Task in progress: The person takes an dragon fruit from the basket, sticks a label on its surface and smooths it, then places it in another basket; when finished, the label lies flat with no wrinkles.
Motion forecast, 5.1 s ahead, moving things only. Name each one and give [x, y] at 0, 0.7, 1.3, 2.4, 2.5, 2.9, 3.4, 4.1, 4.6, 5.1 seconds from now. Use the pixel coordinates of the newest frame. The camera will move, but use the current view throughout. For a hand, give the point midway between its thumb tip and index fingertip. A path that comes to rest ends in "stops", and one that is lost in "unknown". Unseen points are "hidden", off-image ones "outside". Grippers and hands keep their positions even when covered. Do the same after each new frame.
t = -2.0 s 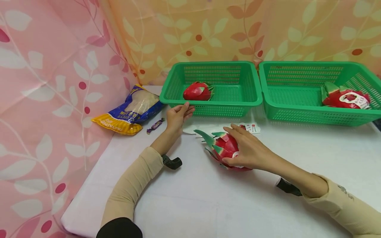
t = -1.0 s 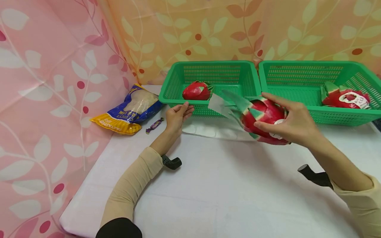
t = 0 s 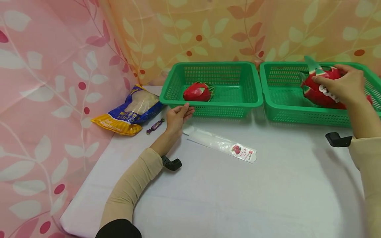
left hand: [189, 104] [189, 104] [192, 104] [194, 84] [194, 86] [198, 87] stops

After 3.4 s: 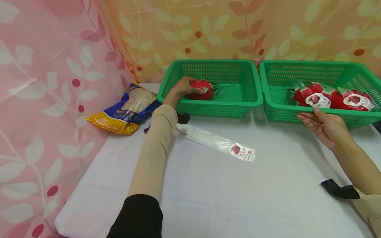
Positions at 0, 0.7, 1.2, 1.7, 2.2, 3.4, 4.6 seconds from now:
red dragon fruit with green tips: [201, 90] [201, 90] [200, 90] [201, 90] [201, 78] [209, 124] [234, 173]
left hand: [199, 85] [200, 85] [200, 85] [199, 85] [198, 71] [202, 115] [228, 167]

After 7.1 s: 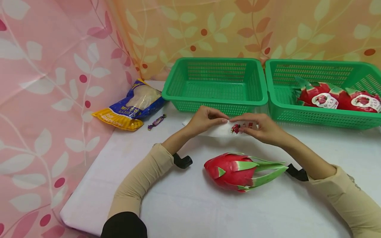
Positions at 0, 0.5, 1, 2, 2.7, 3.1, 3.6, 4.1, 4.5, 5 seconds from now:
glossy white label backing strip: [223, 130] [221, 131] [221, 131] [218, 132] [215, 134] stops
white sticker label with red fruit picture: [242, 128] [242, 129] [240, 132] [243, 118] [238, 112] [237, 113] [232, 119] [220, 149] [218, 158] [217, 156]
left hand: [228, 120] [229, 121] [227, 121] [223, 124] [224, 111] [226, 114] [221, 120] [207, 148] [207, 159] [208, 159]
right hand: [236, 127] [235, 129] [236, 130] [252, 111] [252, 111] [249, 111] [244, 113] [232, 147] [231, 156] [229, 155]

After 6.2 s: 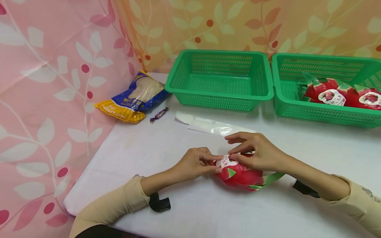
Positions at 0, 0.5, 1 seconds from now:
red dragon fruit with green tips: [239, 172] [242, 172] [250, 176]
white sticker label with red fruit picture: [226, 161] [229, 160] [245, 174]
left hand: [222, 165] [222, 167] [229, 177]
right hand: [229, 157] [236, 152] [274, 178]

